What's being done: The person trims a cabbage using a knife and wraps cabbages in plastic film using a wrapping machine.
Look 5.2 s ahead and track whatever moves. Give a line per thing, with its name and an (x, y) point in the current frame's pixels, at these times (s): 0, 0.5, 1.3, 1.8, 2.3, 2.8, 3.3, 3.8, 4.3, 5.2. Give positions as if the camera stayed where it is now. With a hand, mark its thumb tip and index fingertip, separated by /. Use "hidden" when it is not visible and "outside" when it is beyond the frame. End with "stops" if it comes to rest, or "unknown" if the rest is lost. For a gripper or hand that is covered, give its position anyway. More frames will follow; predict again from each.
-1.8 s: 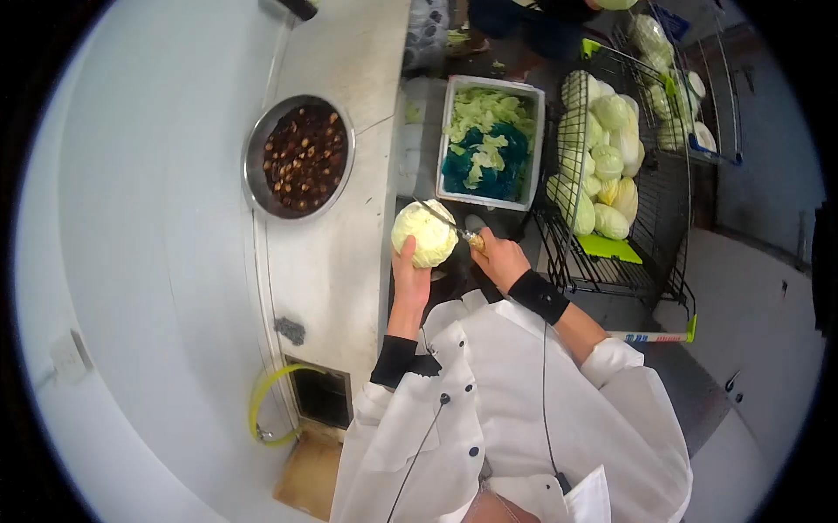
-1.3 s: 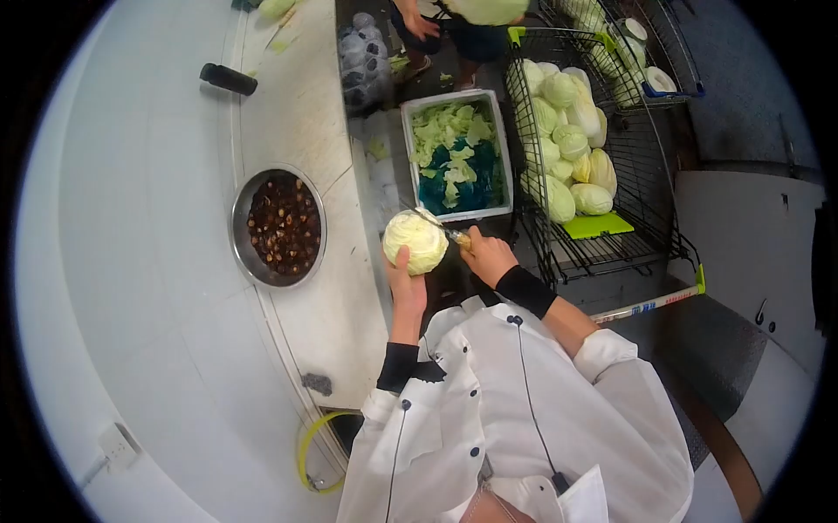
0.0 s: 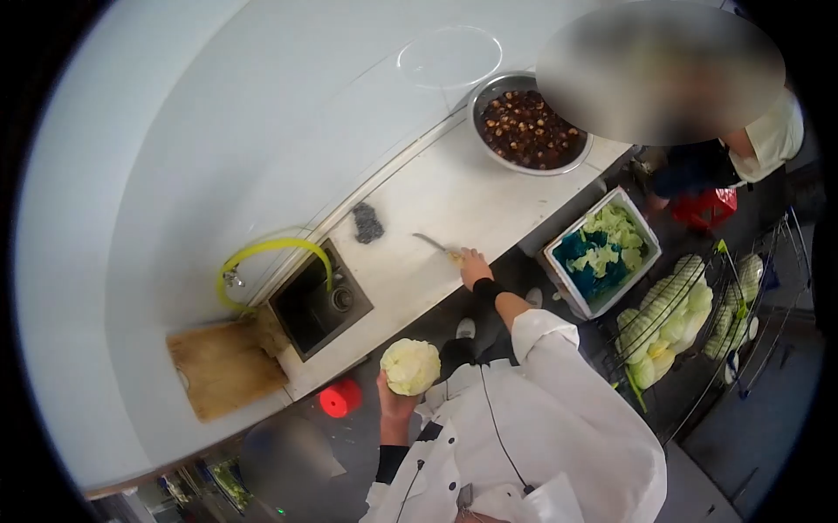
pale green cabbage: (410, 366) (470, 382) outside (684, 515) (749, 466) (790, 394) hidden hidden hidden (777, 114)
left hand: (380, 364)/(403, 345) (451, 400)/(474, 343) outside outside/(697, 504) (753, 460)/(750, 449) (788, 391)/(786, 382) unknown
right hand: (464, 272)/(463, 250) (528, 382)/(516, 365) outside (678, 522)/(680, 509) (750, 475)/(751, 458) (789, 404)/(797, 389) (792, 369)/(792, 366) unknown

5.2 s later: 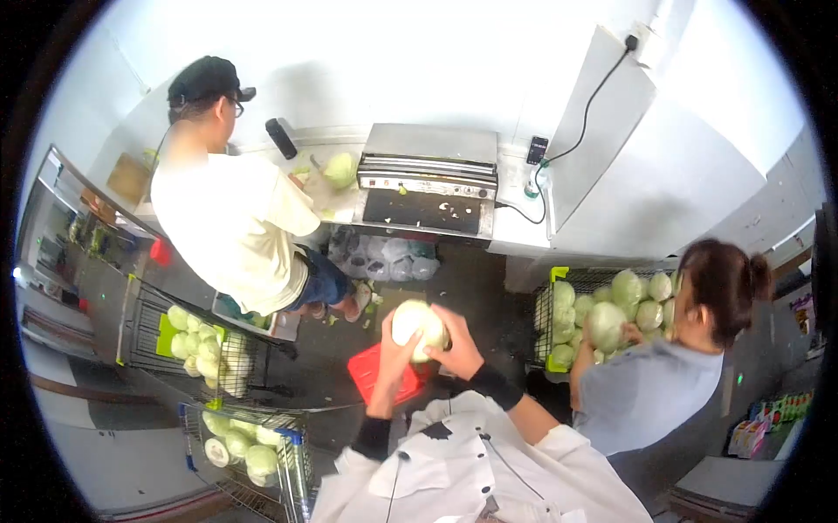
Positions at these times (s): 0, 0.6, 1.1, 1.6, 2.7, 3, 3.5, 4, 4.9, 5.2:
pale green cabbage: (419, 329) (440, 135) (429, 131) (426, 125) (425, 140) stops
left hand: (420, 329)/(401, 310) (439, 128)/(423, 131) (418, 121)/(415, 130) (399, 125)/(400, 127) (420, 133)/(415, 129) (420, 134)/(416, 130) (368, 145)/(364, 146) (369, 159)/(365, 160) stops
right hand: (424, 349)/(437, 308) (441, 150)/(454, 134) (428, 140)/(440, 130) (456, 148)/(463, 140) (427, 142)/(436, 130) (426, 142)/(438, 132) (466, 163)/(471, 164) (463, 175)/(469, 177) stops

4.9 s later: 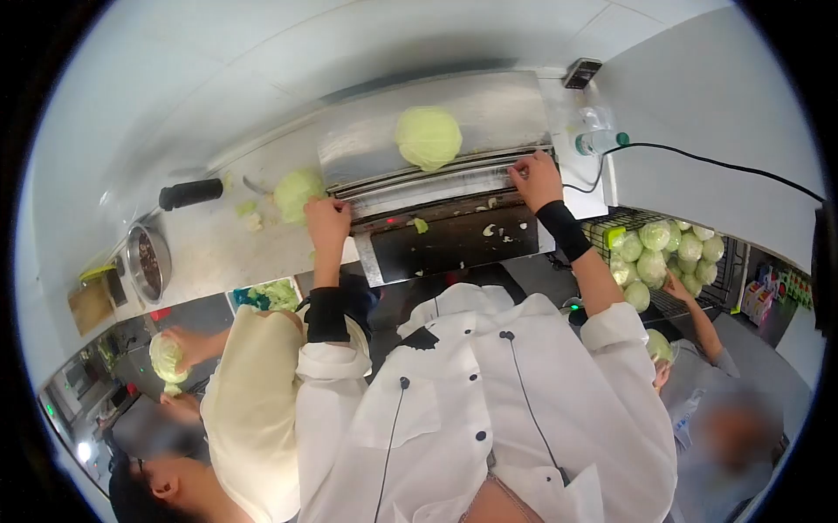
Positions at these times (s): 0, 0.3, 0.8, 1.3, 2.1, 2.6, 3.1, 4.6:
clear plastic film: (431, 191) (430, 191) (429, 191) (429, 187) (426, 186) (427, 204) (435, 229) (414, 164)
left hand: (345, 205)/(340, 207) (349, 201)/(339, 206) (347, 203)/(344, 206) (343, 203)/(342, 201) (347, 206)/(347, 202) (341, 230)/(341, 227) (339, 263)/(340, 259) (280, 182)/(278, 179)
right hand: (511, 171)/(519, 170) (506, 176)/(516, 176) (505, 171)/(510, 171) (507, 165)/(507, 161) (502, 170)/(502, 163) (524, 192)/(519, 189) (537, 222)/(535, 218) (567, 153)/(569, 150)

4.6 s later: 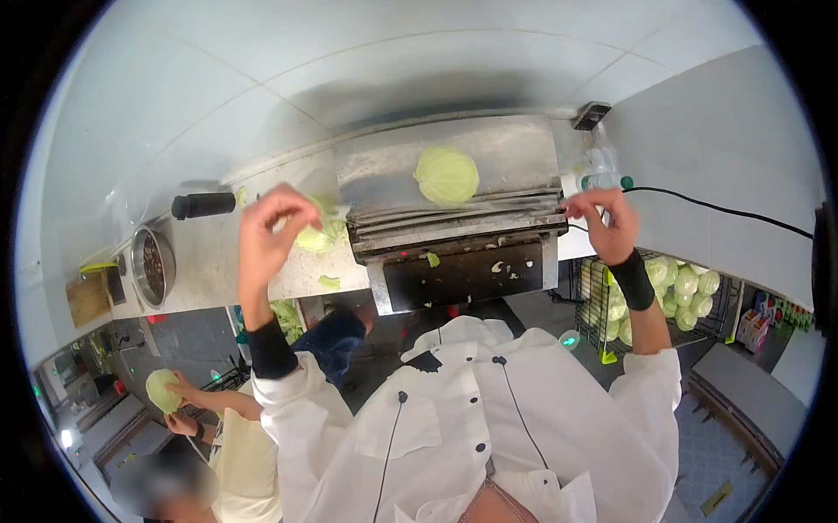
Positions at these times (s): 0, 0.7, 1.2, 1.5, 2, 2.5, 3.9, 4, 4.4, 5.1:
clear plastic film: (443, 207) (427, 164) (437, 179) (434, 180) (430, 177) (432, 181) (450, 159) (448, 154) (436, 161) (438, 168)
left hand: (313, 211)/(311, 209) (359, 133)/(357, 126) (388, 191)/(384, 189) (398, 206)/(392, 206) (364, 177)/(363, 176) (380, 197)/(379, 196) (427, 166)/(422, 160) (423, 160)/(419, 155) (401, 178)/(396, 171) (407, 192)/(402, 189)
right hand: (578, 201)/(581, 199) (497, 135)/(492, 133) (503, 182)/(494, 172) (500, 183)/(493, 176) (508, 161)/(504, 159) (493, 177)/(496, 177) (486, 141)/(481, 134) (481, 142)/(477, 133) (472, 142)/(467, 127) (493, 151)/(478, 138)

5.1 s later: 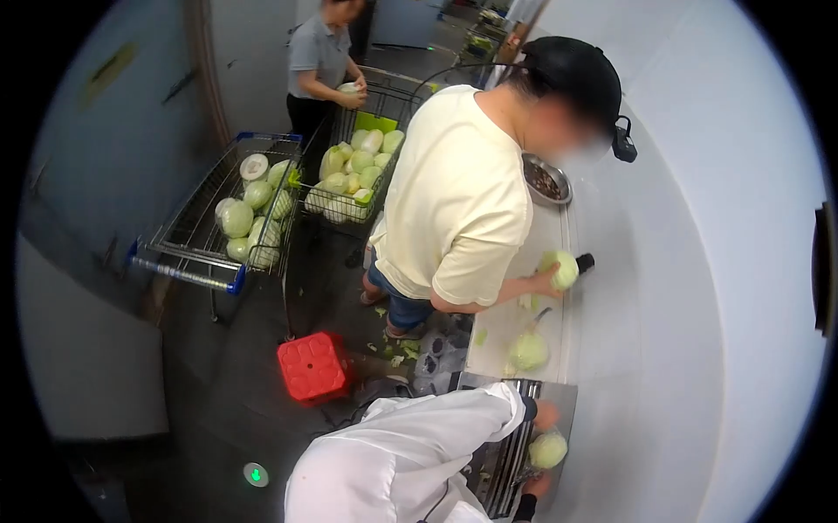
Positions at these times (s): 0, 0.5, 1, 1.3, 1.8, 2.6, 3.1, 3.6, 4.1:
left hand: (544, 426)/(543, 423) (546, 429)/(546, 425) (558, 427)/(562, 424) (564, 430)/(566, 426) (560, 440)/(558, 435) (562, 447)/(554, 436) (560, 450)/(555, 439) (525, 458)/(554, 447) (527, 457)/(557, 451)
right hand: (532, 479)/(541, 471) (526, 477)/(536, 471) (527, 482)/(538, 477) (548, 485)/(551, 482) (551, 468)/(547, 466) (541, 446)/(551, 461) (547, 449)/(554, 457) (535, 451)/(545, 457) (524, 456)/(545, 461)

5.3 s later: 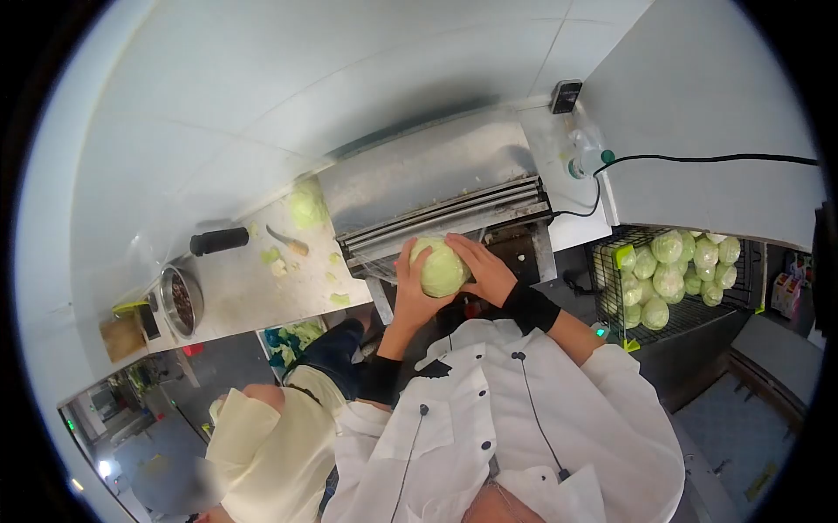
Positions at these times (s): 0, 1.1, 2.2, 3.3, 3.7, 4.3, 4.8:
pale green cabbage: (440, 265) (444, 275) (445, 307) (449, 341) (471, 340) (452, 340) (412, 325)
clear plastic film: (435, 250) (440, 253) (439, 289) (461, 331) (481, 335) (469, 347) (423, 324)
left hand: (453, 290)/(430, 249) (458, 294)/(442, 274) (461, 322)/(442, 305) (473, 367)/(417, 330) (486, 380)/(437, 315) (409, 367)/(437, 311) (362, 342)/(397, 299)
right hand: (461, 289)/(449, 240) (469, 286)/(454, 258) (471, 318)/(454, 290) (489, 319)/(488, 319) (504, 326)/(495, 307) (507, 338)/(502, 327) (464, 363)/(471, 349)

